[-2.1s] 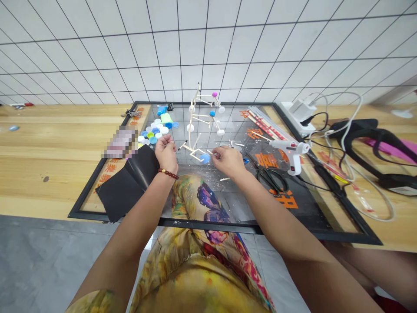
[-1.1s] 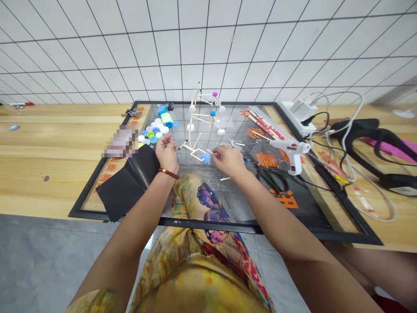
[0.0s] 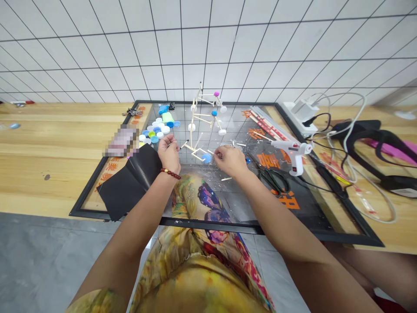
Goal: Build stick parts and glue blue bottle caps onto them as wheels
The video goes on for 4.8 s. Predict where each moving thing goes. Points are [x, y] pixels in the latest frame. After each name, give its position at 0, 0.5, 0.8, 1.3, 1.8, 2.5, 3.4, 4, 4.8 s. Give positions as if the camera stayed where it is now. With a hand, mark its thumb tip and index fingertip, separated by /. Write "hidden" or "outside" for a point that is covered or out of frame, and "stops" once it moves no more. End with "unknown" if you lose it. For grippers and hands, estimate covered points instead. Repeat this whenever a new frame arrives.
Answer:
small stick frame with blue cap: [196, 152] [196, 152] [196, 152] [195, 152] [194, 149] [200, 138] [194, 143] stops
left hand: [177, 144]/[172, 137] [178, 144]/[174, 137] [179, 144]/[175, 137] [178, 143]/[174, 137] [179, 144]/[176, 137] [193, 138]/[190, 130] [190, 136]/[189, 135] [188, 135]/[186, 135] [196, 140]/[194, 138]
right hand: [216, 155]/[215, 156] [239, 142]/[236, 143] [231, 177]/[229, 177] [197, 159]/[208, 143] [192, 158]/[201, 149] [195, 152]/[197, 141] [198, 148]/[201, 144] [194, 153]/[199, 145] [207, 142]/[208, 141]

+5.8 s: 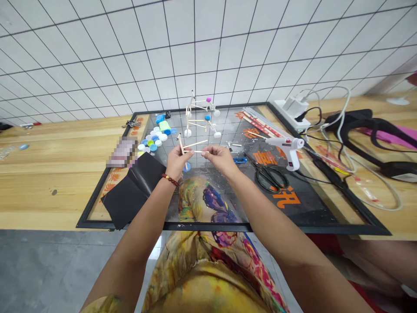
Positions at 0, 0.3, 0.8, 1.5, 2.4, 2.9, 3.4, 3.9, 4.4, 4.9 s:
short wooden stick piece: hidden hidden [212, 158] [211, 152] [206, 151] [206, 151] [207, 151] [207, 151] [205, 159] [203, 159]
right hand: [200, 153]/[202, 153] [200, 153]/[201, 153] [215, 148]/[214, 144] [217, 154]/[214, 155] [204, 155]/[207, 152] [205, 155]/[207, 152] [204, 156]/[207, 153] [205, 156]/[207, 153] [207, 157]/[207, 157] [204, 162]/[210, 163]

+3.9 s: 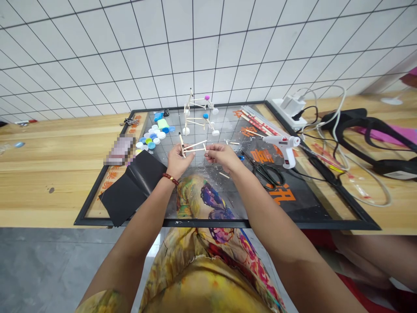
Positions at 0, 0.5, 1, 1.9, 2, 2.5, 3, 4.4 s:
short wooden stick piece: [205, 149] [203, 157] [201, 157] [203, 157] [204, 157] [204, 156] [205, 156] [208, 156]
left hand: [194, 153]/[192, 150] [193, 153]/[191, 149] [191, 152]/[189, 148] [195, 155]/[194, 152] [195, 155]/[195, 152] [196, 155]/[195, 150] [195, 158]/[190, 140] [193, 154]/[189, 140]
right hand: [203, 154]/[205, 151] [205, 154]/[205, 155] [202, 160]/[208, 161] [204, 160]/[206, 161] [204, 160]/[206, 161] [201, 160]/[206, 162] [212, 162]/[216, 161] [208, 164]/[214, 163]

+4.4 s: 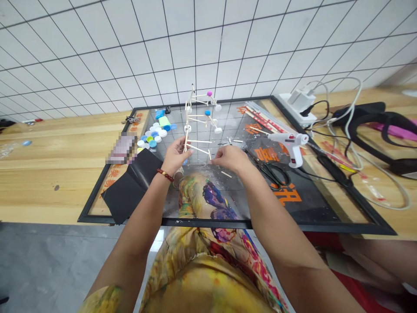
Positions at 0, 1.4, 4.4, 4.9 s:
small stick frame with blue cap: [192, 144] [186, 152] stops
left hand: [194, 152]/[190, 138] [175, 143]/[171, 142] unknown
right hand: [210, 163]/[216, 161] [190, 164]/[190, 157] [227, 164]/[227, 168] [206, 156]/[211, 158]

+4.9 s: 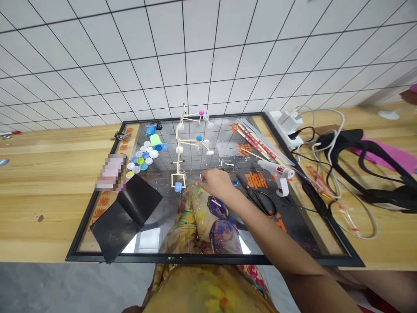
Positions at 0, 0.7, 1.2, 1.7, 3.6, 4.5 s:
small stick frame with blue cap: [179, 178] [179, 178] [178, 180] [171, 171] stops
long wooden stick: [253, 154] [253, 154] [253, 154] [253, 154] [256, 167] [186, 192]
right hand: [199, 182]/[204, 182] [223, 186]/[225, 186] [247, 203]/[247, 203] [251, 204]/[251, 204] [247, 164]/[254, 132] [227, 174]/[226, 172]

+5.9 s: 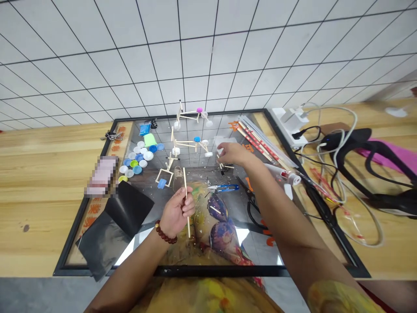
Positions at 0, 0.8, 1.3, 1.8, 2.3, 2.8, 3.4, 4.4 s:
stick tricycle with blue seat and white wheels: [191, 144] [196, 146] [193, 149] [193, 149] [197, 148] [208, 151] [199, 148] [200, 155]
long wooden stick: [186, 203] [190, 204] [191, 193] [234, 165] [229, 176] [216, 181] [216, 182] [207, 205]
left hand: [188, 188]/[191, 190] [192, 191]/[195, 193] [191, 186]/[193, 186] [201, 172]/[191, 159] [204, 160]/[203, 163] [212, 159]/[210, 160] [210, 160]/[207, 164] [219, 197]/[218, 194]
right hand: [219, 161]/[216, 148] [204, 166]/[209, 145] [198, 198]/[200, 193] [230, 177]/[231, 176] [224, 182]/[224, 183] [207, 192]/[211, 192] [207, 192]/[211, 192] [207, 206]/[212, 214]

